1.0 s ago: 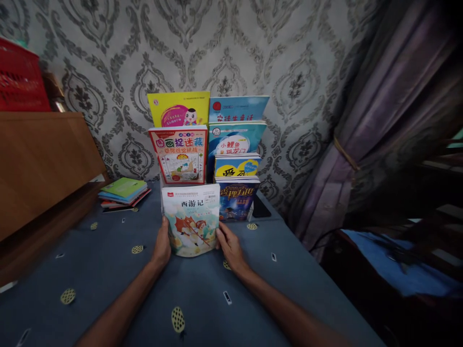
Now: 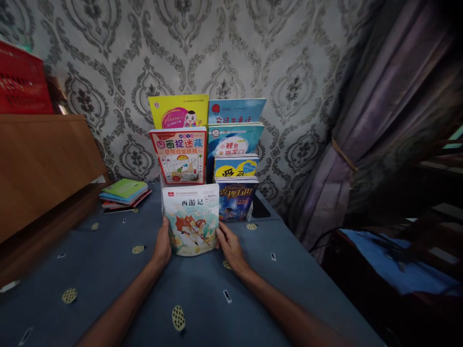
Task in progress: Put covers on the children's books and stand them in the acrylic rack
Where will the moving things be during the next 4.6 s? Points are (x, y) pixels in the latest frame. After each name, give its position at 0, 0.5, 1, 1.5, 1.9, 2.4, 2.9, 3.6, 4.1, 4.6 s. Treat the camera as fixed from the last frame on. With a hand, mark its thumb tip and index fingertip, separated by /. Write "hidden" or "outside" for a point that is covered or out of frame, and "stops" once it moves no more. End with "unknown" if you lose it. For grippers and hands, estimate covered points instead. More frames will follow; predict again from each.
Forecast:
white Journey to the West picture book: (192, 221) (193, 220) (193, 220) (193, 220) (194, 219) (193, 220) (193, 221) (192, 221) (193, 224) (182, 197)
right hand: (216, 229)/(209, 222) (216, 228)/(209, 222) (216, 228)/(209, 221) (215, 227)/(209, 220) (214, 228)/(209, 221) (213, 227)/(207, 221) (213, 227)/(207, 221) (213, 228)/(206, 222) (214, 228)/(209, 222) (202, 197)/(203, 201)

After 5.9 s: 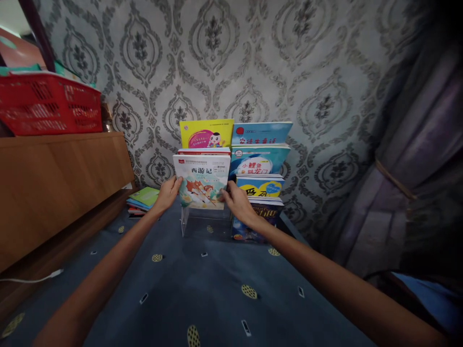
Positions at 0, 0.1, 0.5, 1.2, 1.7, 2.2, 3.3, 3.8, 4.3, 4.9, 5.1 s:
white Journey to the West picture book: (203, 181) (203, 181) (203, 175) (205, 165) (203, 165) (206, 176) stops
left hand: (182, 178)/(179, 187) (183, 178)/(179, 187) (184, 174)/(179, 178) (186, 166)/(184, 166) (184, 164)/(183, 165) (181, 166)/(183, 167) (186, 175)/(186, 175) (186, 174)/(184, 174) (185, 173)/(183, 174) (186, 167)/(187, 162) (186, 165)/(188, 163)
right hand: (221, 190)/(222, 190) (222, 191)/(222, 191) (222, 182)/(223, 180) (225, 172)/(224, 168) (225, 168)/(221, 159) (225, 171)/(221, 158) (220, 183)/(219, 172) (219, 184)/(217, 175) (220, 187)/(219, 176) (217, 188)/(219, 177) (216, 189)/(219, 176)

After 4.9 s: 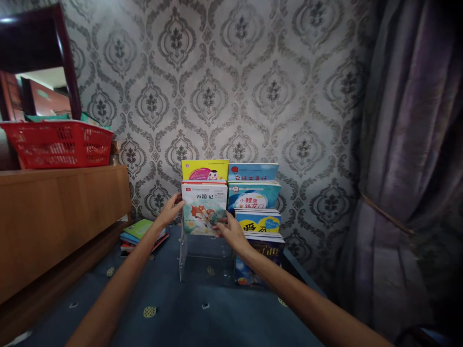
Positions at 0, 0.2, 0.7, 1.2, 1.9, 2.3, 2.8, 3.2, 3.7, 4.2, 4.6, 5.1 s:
small green book with a boy on the cover: (140, 228) (140, 228) (140, 228) (140, 228) (140, 228) (140, 228) (144, 228) (143, 232) (143, 233) (136, 250) (130, 268) (137, 291)
left hand: (186, 201)/(187, 195) (186, 199)/(188, 196) (186, 198)/(189, 197) (185, 199)/(189, 197) (185, 199)/(187, 197) (179, 206)/(178, 199) (153, 243)/(150, 234) (150, 247)/(146, 245) (138, 250)/(144, 242) (132, 271)/(137, 263) (121, 293)/(130, 282) (120, 329)/(134, 308)
right hand: (216, 223)/(217, 210) (215, 223)/(217, 210) (216, 225)/(218, 214) (214, 227)/(219, 213) (214, 297)/(210, 271) (214, 312)/(210, 291) (214, 313)/(209, 300) (213, 314)/(207, 303) (212, 314)/(207, 306) (212, 316)/(205, 309) stops

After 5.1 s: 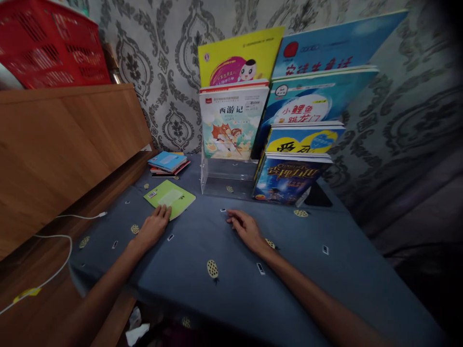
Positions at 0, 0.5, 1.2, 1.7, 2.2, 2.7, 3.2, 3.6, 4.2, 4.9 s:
small green book with a boy on the cover: (170, 200) (190, 221) (252, 244) (251, 247) (251, 246) (250, 247) (252, 250) (253, 245) (256, 244) (249, 244)
left hand: (163, 218)/(171, 209) (175, 247)/(190, 234) (216, 265)/(237, 262) (232, 223)/(235, 215) (230, 220)/(235, 214) (231, 221)/(244, 215) (251, 221)/(270, 222) (258, 247)/(281, 252) (264, 280)/(288, 288) (225, 213)/(233, 211)
right hand: (232, 218)/(224, 213) (233, 218)/(225, 212) (266, 222)/(256, 212) (242, 224)/(229, 211) (261, 220)/(253, 210) (267, 216)/(256, 206) (269, 214)/(257, 205) (267, 217)/(257, 206) (264, 218)/(256, 207) (224, 240)/(218, 226)

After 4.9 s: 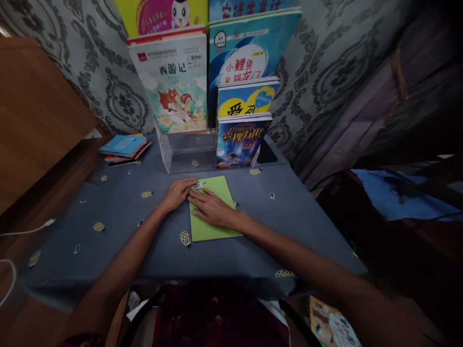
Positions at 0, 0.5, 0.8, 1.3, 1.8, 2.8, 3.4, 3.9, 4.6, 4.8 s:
small green book with a boy on the cover: (214, 207) (213, 208) (212, 207) (214, 209) (222, 233) (217, 198) (210, 195) stops
left hand: (192, 186)/(200, 182) (192, 186)/(200, 183) (192, 186)/(200, 183) (192, 187)/(199, 183) (192, 212)/(203, 202) (189, 200)/(195, 201) (190, 188)/(189, 185) (188, 183)/(192, 180) stops
right hand: (194, 211)/(187, 200) (197, 250)/(182, 233) (215, 238)/(205, 215) (216, 194)/(213, 181) (223, 214)/(217, 197) unknown

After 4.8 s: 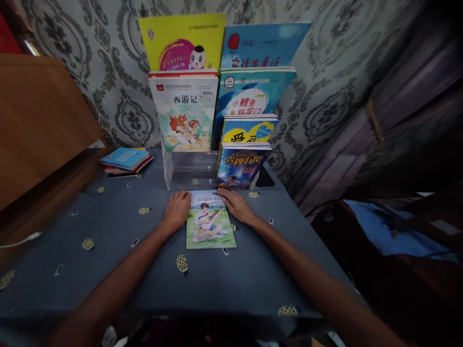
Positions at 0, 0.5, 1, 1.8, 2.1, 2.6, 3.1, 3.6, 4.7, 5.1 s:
small green book with a boy on the cover: (209, 219) (209, 219) (208, 220) (196, 231) (191, 231) (191, 230) (192, 231) (192, 229) (202, 218) (202, 216)
left hand: (189, 200)/(192, 197) (192, 200)/(199, 198) (210, 199)/(218, 197) (216, 216)/(213, 210) (223, 226)/(215, 217) (221, 221)/(215, 221) (220, 220)/(215, 222) (219, 223)/(216, 218) (214, 218)/(215, 212) (217, 251)/(221, 240)
right hand: (223, 198)/(214, 193) (225, 197)/(216, 192) (226, 196)/(216, 191) (228, 200)/(221, 196) (229, 200)/(222, 197) (234, 198)/(226, 194) (235, 197)/(227, 192) (226, 203)/(220, 208) (218, 200)/(209, 195) (217, 204)/(209, 198)

